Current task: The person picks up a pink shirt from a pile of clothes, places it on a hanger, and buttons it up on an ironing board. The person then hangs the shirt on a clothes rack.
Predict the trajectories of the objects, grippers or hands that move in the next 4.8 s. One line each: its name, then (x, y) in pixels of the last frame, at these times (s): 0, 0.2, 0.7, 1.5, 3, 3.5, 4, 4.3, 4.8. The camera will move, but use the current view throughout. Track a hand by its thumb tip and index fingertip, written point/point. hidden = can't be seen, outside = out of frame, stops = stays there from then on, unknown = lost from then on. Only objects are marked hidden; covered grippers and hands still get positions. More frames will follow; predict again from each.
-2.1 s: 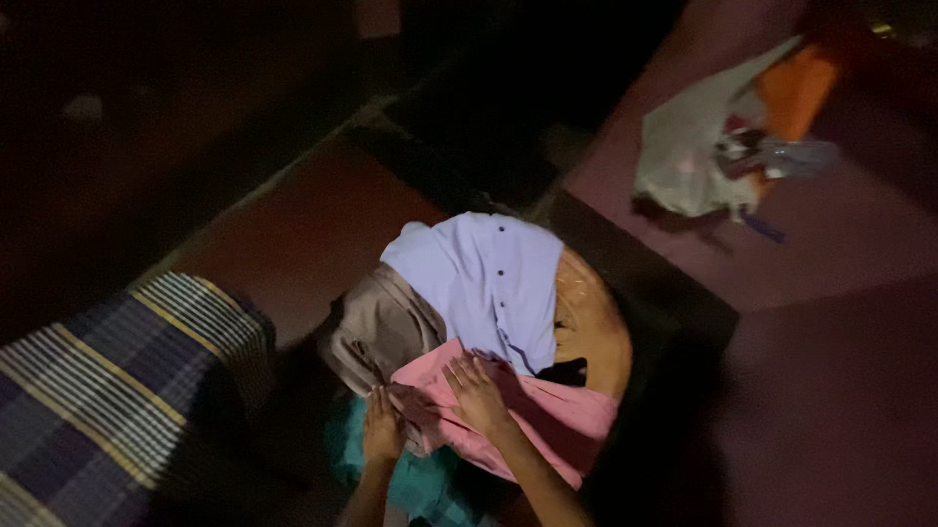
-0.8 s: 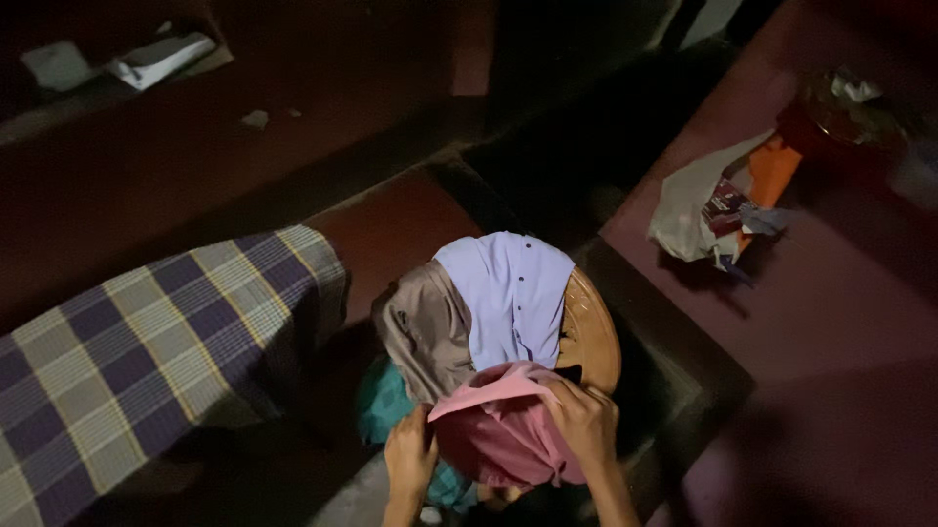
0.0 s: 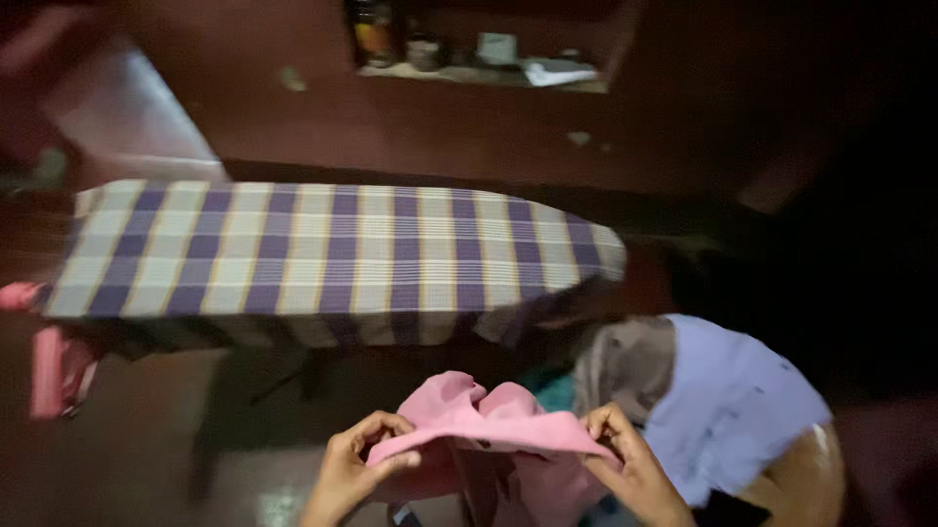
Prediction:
pink button-up shirt: (491, 432) (407, 422) (264, 328) (235, 300) (333, 270) (338, 271) (359, 255) stops
left hand: (416, 465)/(410, 440) (342, 475)/(336, 452) (110, 349)/(105, 324) (120, 266)/(116, 236) (268, 190)/(262, 178) (252, 198)/(230, 176) (207, 329)/(187, 306) (85, 359)/(53, 342) (70, 337)/(50, 319)
right hand: (586, 458)/(589, 428) (506, 440)/(498, 418) (404, 287)/(415, 298) (306, 296)/(309, 283) (401, 178)/(404, 175) (398, 182)/(408, 167) (216, 298)/(211, 281) (129, 324)/(117, 307) (92, 310)/(80, 293)

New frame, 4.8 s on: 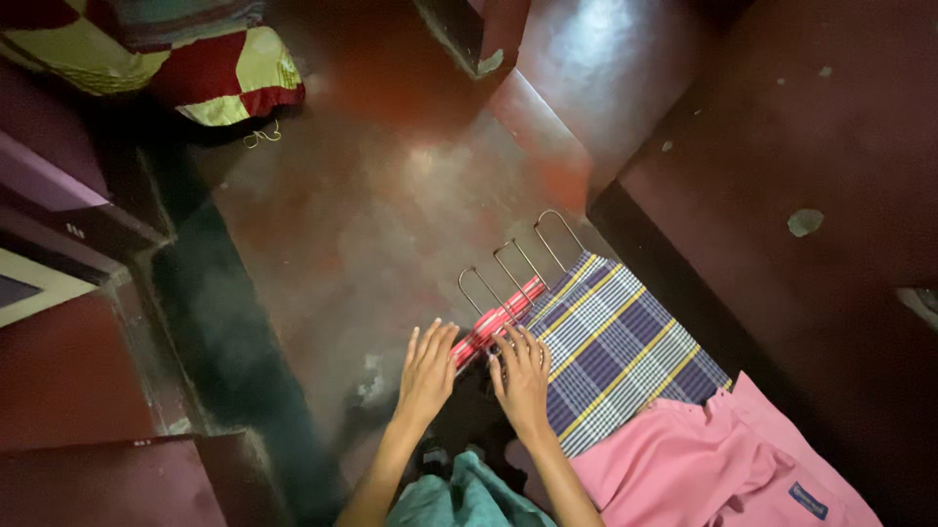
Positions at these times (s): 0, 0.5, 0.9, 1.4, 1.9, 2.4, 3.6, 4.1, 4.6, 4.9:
pink button-up shirt: (711, 471) (711, 471) (711, 471) (711, 471) (711, 471) (711, 471) (654, 454) (731, 483) (686, 474) (682, 476)
pink plastic hanger: hidden hidden (432, 356) (357, 302) (387, 386) (543, 424) (797, 493) (753, 465) (704, 409) (699, 405)
left hand: (451, 356)/(453, 328) (458, 333)/(454, 328) (437, 319)/(436, 313) (363, 257)/(363, 254) (470, 348)/(467, 337) (627, 433)/(642, 413) (603, 354)/(587, 323) (752, 344)/(729, 337) (726, 463)/(713, 444) (724, 491)/(740, 462)
right hand: (491, 358)/(497, 335) (490, 344)/(493, 328) (488, 345)/(489, 331) (491, 349)/(492, 333) (480, 371)/(493, 332) (596, 472)/(590, 468) (858, 516)/outside (806, 479)/(798, 505) (745, 418)/(731, 432) (747, 412)/(739, 410)

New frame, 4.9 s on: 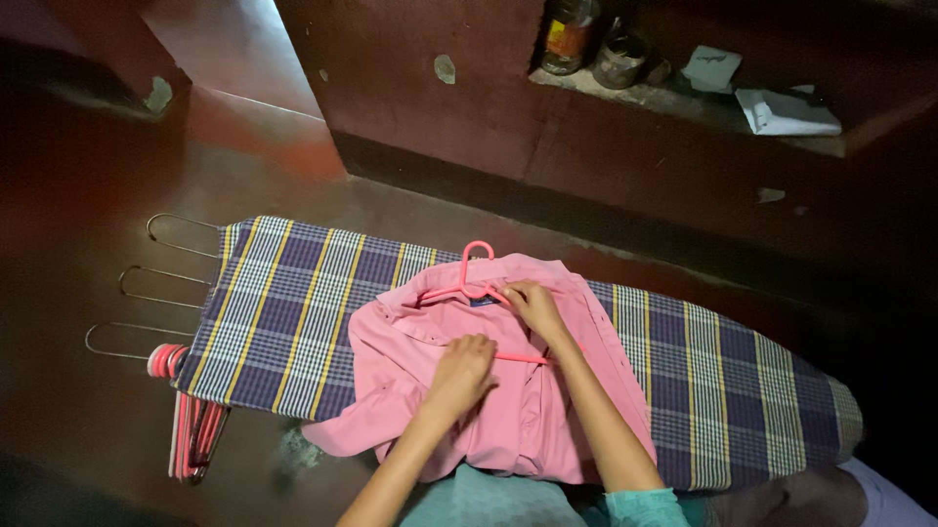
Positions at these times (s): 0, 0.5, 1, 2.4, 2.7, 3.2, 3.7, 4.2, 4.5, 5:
pink button-up shirt: (495, 378) (481, 373) (502, 390) (475, 393) (478, 394) (487, 391) (479, 391) (487, 388) (486, 398) (490, 396)
pink plastic hanger: (472, 310) (484, 318) (489, 315) (482, 320) (480, 317) (511, 307) (501, 318) stops
left hand: (495, 382)/(493, 349) (506, 365)/(505, 362) (521, 373)/(519, 368) (426, 303)/(424, 284) (440, 307)/(430, 285) (465, 390)/(439, 352) (500, 418)/(484, 383) (455, 455)/(451, 434) (483, 518)/(507, 491) (460, 377)/(438, 365)
right hand: (508, 291)/(507, 291) (591, 343)/(606, 331) (647, 372)/(655, 347) (492, 298)/(490, 284) (480, 313)/(487, 300) (519, 302)/(527, 291) (553, 307)/(561, 304) (528, 462)/(545, 431) (520, 460)/(521, 441) (571, 379)/(578, 376)

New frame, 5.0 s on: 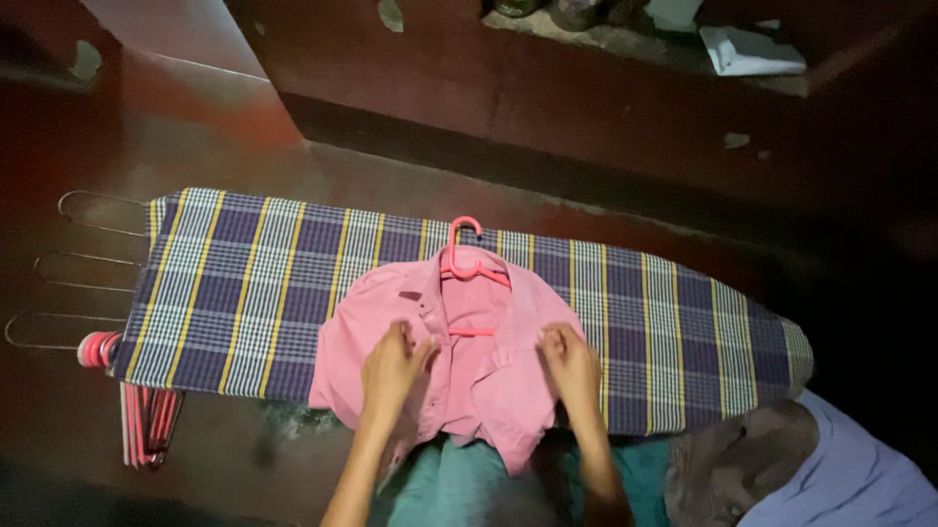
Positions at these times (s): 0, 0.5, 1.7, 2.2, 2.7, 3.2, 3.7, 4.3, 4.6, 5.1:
pink button-up shirt: (462, 359) (451, 356) (526, 486) outside outside (564, 505) (568, 493) (560, 487) (552, 491) outside
pink plastic hanger: (466, 285) (466, 285) outside (635, 517) (619, 497) (605, 474) (566, 460) (563, 453) (558, 465) (610, 517)
left hand: (430, 342)/(407, 331) (397, 284)/(393, 280) outside/(478, 510) outside (482, 525)/(479, 518) (480, 509)/(471, 499) (536, 507)/(497, 471) (504, 500)/(475, 488) (549, 495)/(527, 464) (568, 497)/(570, 475)
right hand: (541, 336)/(548, 334) (547, 281)/(554, 269) outside/(684, 520) (707, 513)/(708, 495) (718, 483)/(728, 477) (690, 466)/(688, 453) (678, 465)/(680, 455) (685, 453)/(685, 440) (682, 456)/(678, 443) outside/(638, 486)

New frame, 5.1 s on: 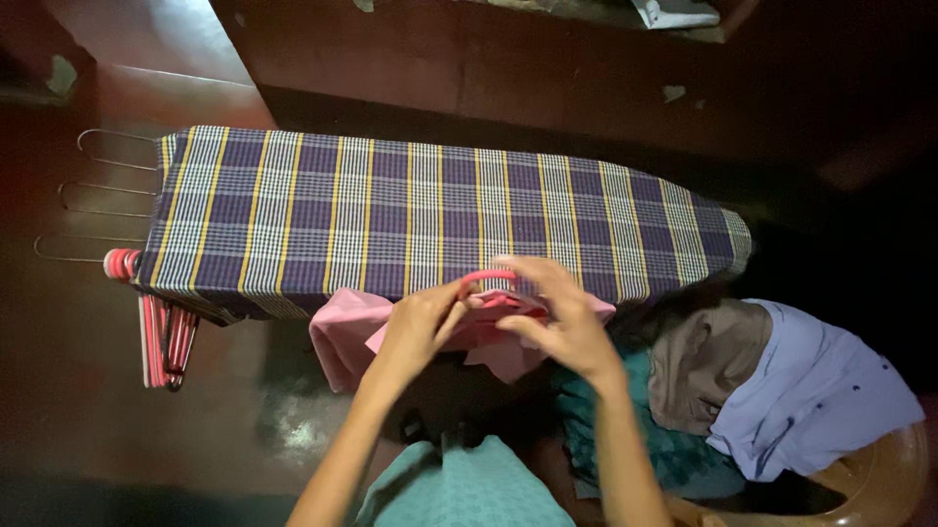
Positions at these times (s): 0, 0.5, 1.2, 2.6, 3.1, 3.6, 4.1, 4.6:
pink button-up shirt: (462, 334) (444, 331) (469, 320) (453, 255) (452, 260) (447, 241) (460, 239) (467, 244)
pink plastic hanger: (495, 297) (481, 295) (496, 281) (465, 176) (468, 190) (483, 179) (473, 167) (473, 167)
left hand: (468, 303)/(470, 287) (413, 321)/(407, 296) (485, 354)/(449, 321) (373, 194)/(370, 193) (360, 232)/(361, 231) (347, 187)/(346, 206) (395, 199)/(388, 204) (455, 243)/(450, 237)
right hand: (504, 316)/(512, 262) (502, 254)/(499, 249) (515, 246)/(506, 242) (472, 111)/(472, 122) (472, 134)/(472, 141) (490, 118)/(489, 126) (514, 134)/(518, 130) (482, 258)/(494, 253)

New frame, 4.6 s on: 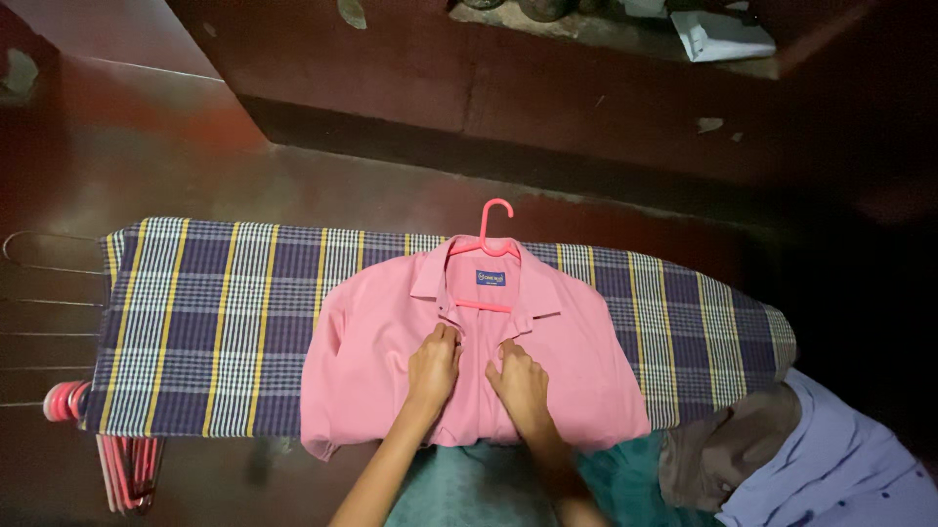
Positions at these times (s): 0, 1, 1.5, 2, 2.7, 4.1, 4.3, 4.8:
pink button-up shirt: (473, 351) (473, 347) (472, 344) (472, 347) (476, 346) (479, 352) (479, 355) (486, 365)
left hand: (460, 347)/(454, 338) (472, 354)/(472, 348) (471, 348)/(474, 344) (474, 348)/(475, 345) (475, 353)/(476, 345) (468, 349)/(468, 345) (461, 385)/(458, 384) (471, 412)/(468, 406)
right hand: (490, 363)/(504, 356) (502, 359)/(503, 348) (487, 351)/(488, 343) (497, 344)/(486, 352) (481, 351)/(487, 350) (497, 359)/(495, 356) (504, 383)/(508, 385) (500, 416)/(509, 415)

